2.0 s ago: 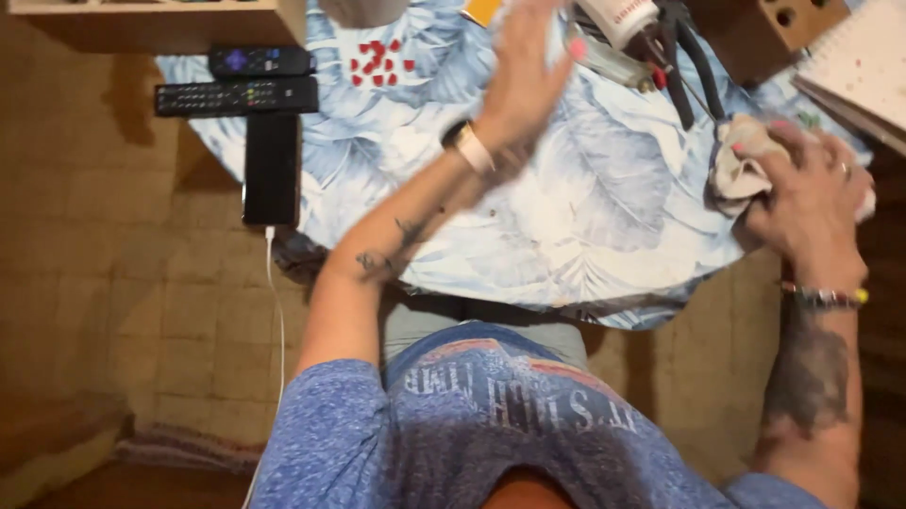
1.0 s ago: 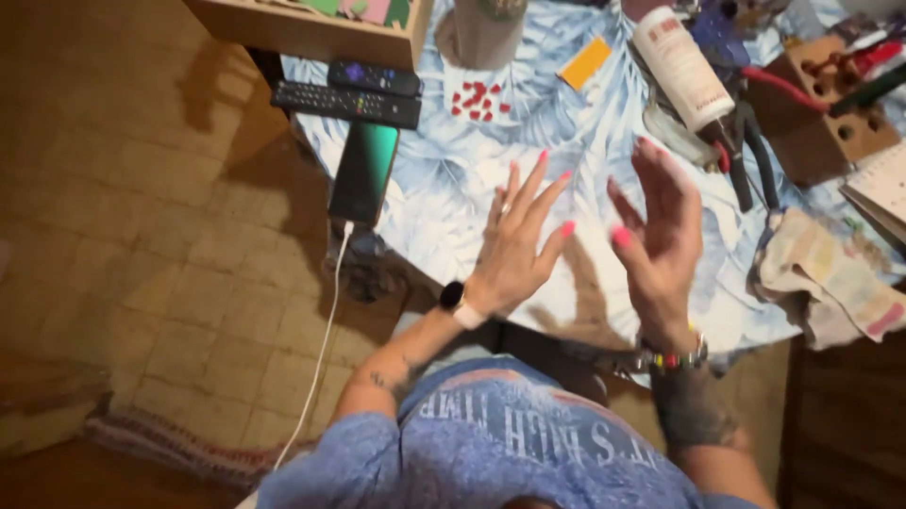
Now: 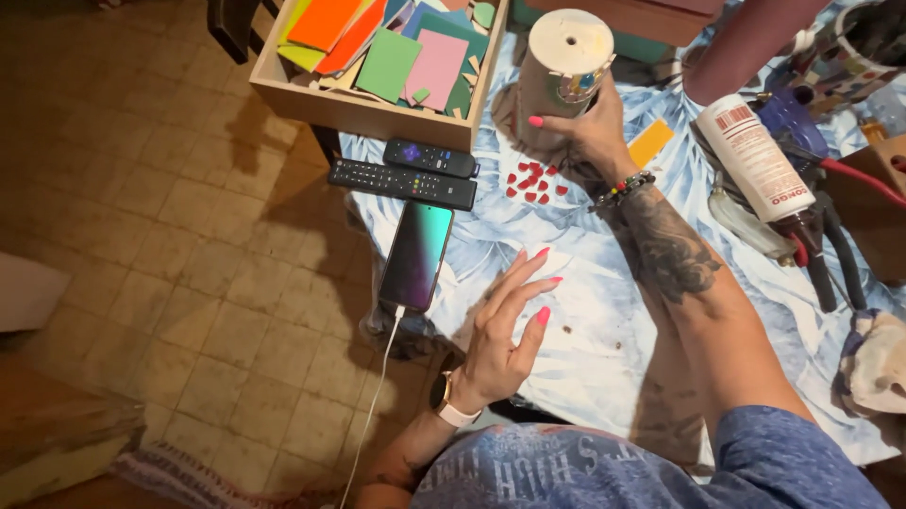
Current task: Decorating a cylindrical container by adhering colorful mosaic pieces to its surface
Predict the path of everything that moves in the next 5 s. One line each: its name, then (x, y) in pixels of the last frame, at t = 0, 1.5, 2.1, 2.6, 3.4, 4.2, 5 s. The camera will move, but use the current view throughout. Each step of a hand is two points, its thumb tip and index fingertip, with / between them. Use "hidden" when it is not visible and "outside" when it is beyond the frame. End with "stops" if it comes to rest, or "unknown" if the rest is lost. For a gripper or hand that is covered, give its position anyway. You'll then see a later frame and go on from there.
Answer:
gray cylindrical pot with mosaic: (562, 78) (618, 364) (639, 359) (668, 338) stops
white Congo glue bottle: (757, 161) (746, 155) (876, 176) (874, 220) (839, 188) (833, 188) (820, 192)
left hand: (540, 314)/(557, 282) (565, 337)/(584, 323) (599, 327)/(626, 317) (634, 300)/(654, 293) (630, 304)/(648, 302) (629, 304)/(643, 299) (628, 303)/(641, 299)
right hand: (533, 118)/(582, 59) (733, 195)/(794, 165) (877, 186)/outside (856, 295)/outside (816, 286)/(875, 205) (811, 275)/(891, 204) (800, 270)/(861, 215)

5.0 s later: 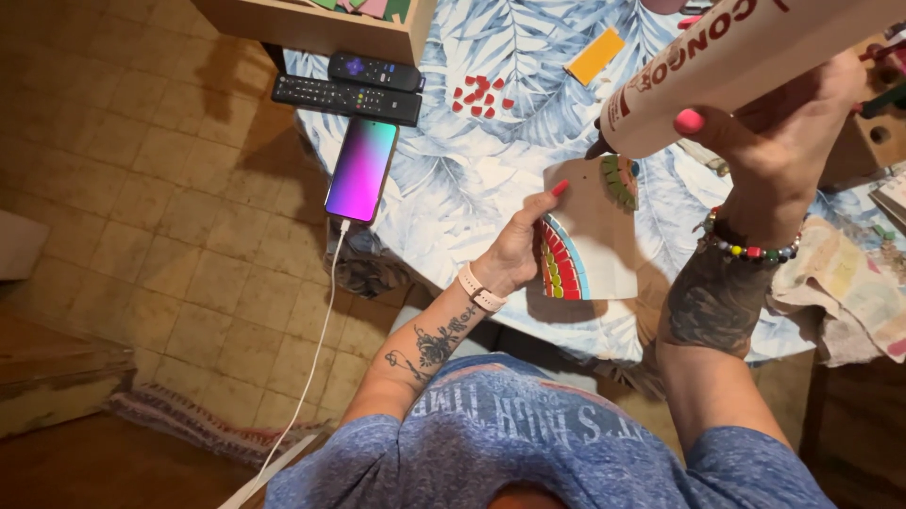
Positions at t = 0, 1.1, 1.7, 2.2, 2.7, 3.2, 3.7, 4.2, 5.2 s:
gray cylindrical pot with mosaic: (589, 229) (590, 232) (589, 232) (589, 232) (587, 234) (587, 231) (584, 232) (580, 228) (573, 217)
white Congo glue bottle: (729, 59) (730, 70) (719, 78) (712, 83) (710, 85) (703, 96) (701, 106) (700, 112) (714, 112)
left hand: (557, 196)/(574, 195) (555, 194)/(566, 192) (548, 195)/(563, 190) (547, 196)/(562, 189) (549, 197)/(562, 193) (551, 194)/(573, 196) (555, 188)/(582, 192) (546, 187)/(576, 193) (531, 184)/(565, 185)
right hand: (671, 106)/(724, 41) (650, 126)/(713, 40) (643, 124)/(689, 79) (643, 126)/(697, 73) (641, 134)/(700, 68) (641, 152)/(684, 90) (637, 158)/(676, 95) (639, 163)/(676, 101) (665, 150)/(710, 94)

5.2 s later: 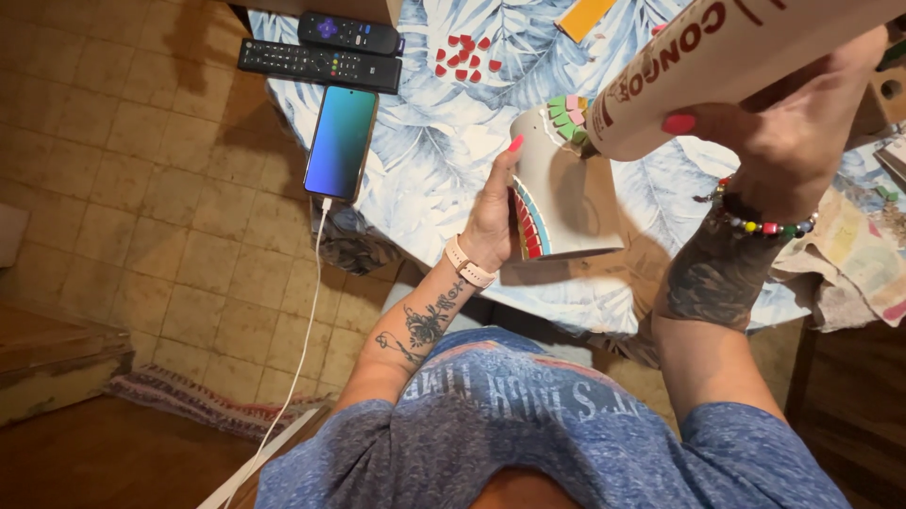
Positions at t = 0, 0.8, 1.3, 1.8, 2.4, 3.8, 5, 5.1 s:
gray cylindrical pot with mosaic: (565, 182) (574, 198) (576, 201) (575, 201) (568, 191) (553, 177) (557, 176) (557, 184)
white Congo glue bottle: (722, 57) (729, 58) (706, 52) (697, 57) (702, 70) (728, 80) (756, 49) (732, 62)
left hand: (519, 147)/(557, 147) (536, 162)/(560, 160) (533, 165)/(550, 165) (533, 165)/(554, 168) (526, 153)/(558, 157) (499, 148)/(537, 138) (496, 150)/(543, 134) (494, 157)/(553, 137)
right hand: (665, 104)/(718, 35) (682, 94)/(782, 24) (643, 102)/(748, 4) (640, 113)/(707, 28) (643, 140)/(712, 33) (694, 118)/(767, 62) outside/(842, 7) (757, 3)/outside

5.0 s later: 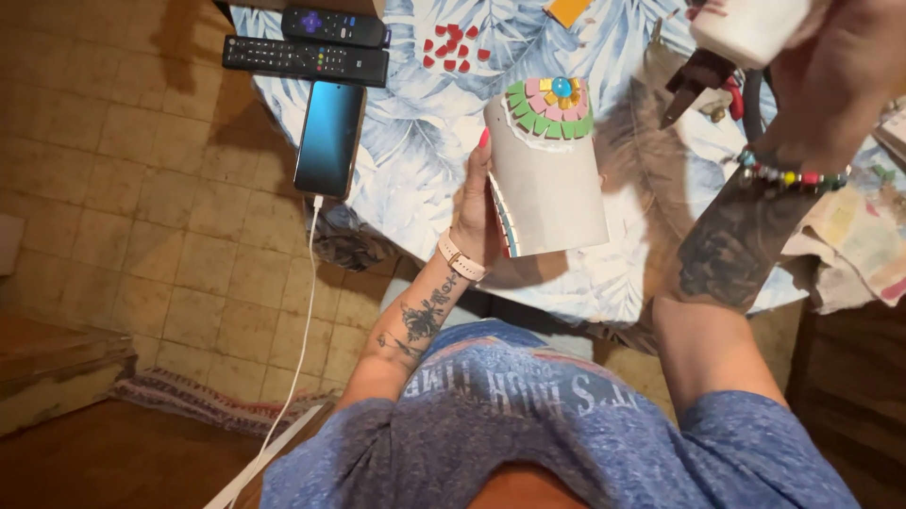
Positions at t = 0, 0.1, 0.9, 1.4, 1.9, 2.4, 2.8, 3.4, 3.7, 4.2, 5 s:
gray cylindrical pot with mosaic: (546, 167) (546, 175) (480, 220) (497, 212) (544, 203) (602, 202) (593, 215) (568, 208) (564, 208) (561, 210) (558, 197)
white Congo glue bottle: (743, 31) (719, 45) (655, 111) stops
left hand: (483, 142)/(531, 125) (481, 149)/(541, 127) (417, 213)/(457, 175) (436, 207)/(465, 179) (509, 211)/(500, 167) (568, 254)/(537, 165) (543, 272)/(526, 177) (520, 261)/(499, 161) (519, 262)/(494, 164) (516, 262)/(492, 166) (512, 256)/(491, 164)
right hand: outside outside (483, 26)/(476, 3) (489, 26)/(496, 23) (630, 177)/(628, 178) (703, 153)/(695, 155) (694, 145)/(688, 150) (671, 132)/(673, 136) (661, 130)/(666, 134) (690, 140)/(706, 154) (521, 232)/(524, 225)

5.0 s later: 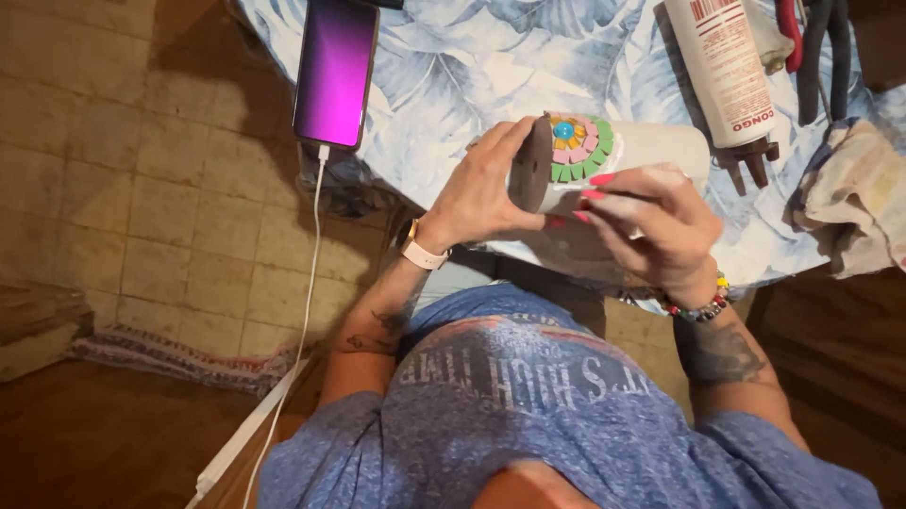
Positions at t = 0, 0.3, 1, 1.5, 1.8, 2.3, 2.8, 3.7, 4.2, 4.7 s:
right hand: (584, 207)/(592, 201) (558, 194)/(562, 191) (563, 197)/(570, 194) (564, 197)/(573, 192) (564, 197)/(572, 190) (562, 197)/(570, 190) (559, 203)/(569, 188) (555, 202)/(569, 195) (550, 201)/(565, 194) (546, 198)/(564, 190)

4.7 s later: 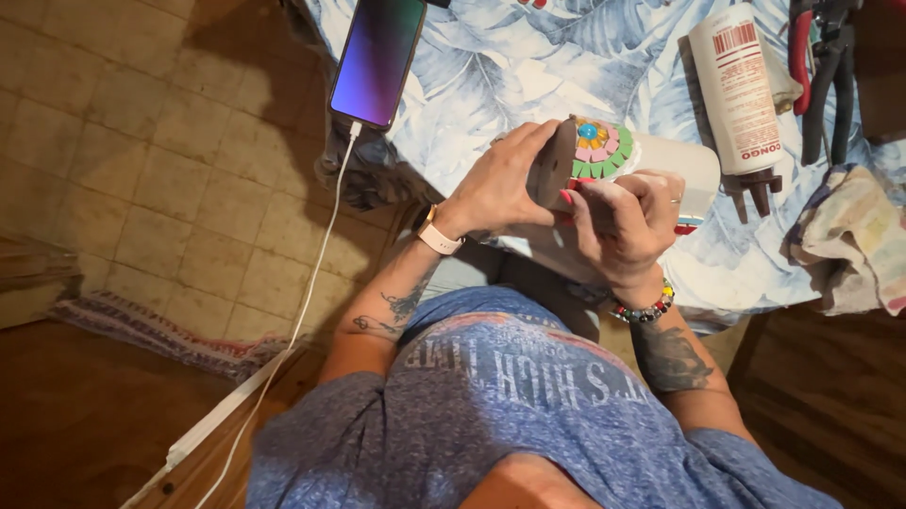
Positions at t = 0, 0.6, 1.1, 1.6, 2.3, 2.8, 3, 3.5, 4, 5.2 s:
small red mosaic tile: hidden hidden hidden hidden hidden hidden hidden outside outside (707, 50)
right hand: (573, 187)/(590, 181) (569, 231)/(580, 206) (575, 229)/(576, 196) (586, 211)/(601, 188) (579, 191)/(593, 186) (606, 235)/(617, 215) (610, 265)/(616, 253) (592, 218)/(601, 211) (708, 78)/(708, 82) (703, 58)/(710, 33)

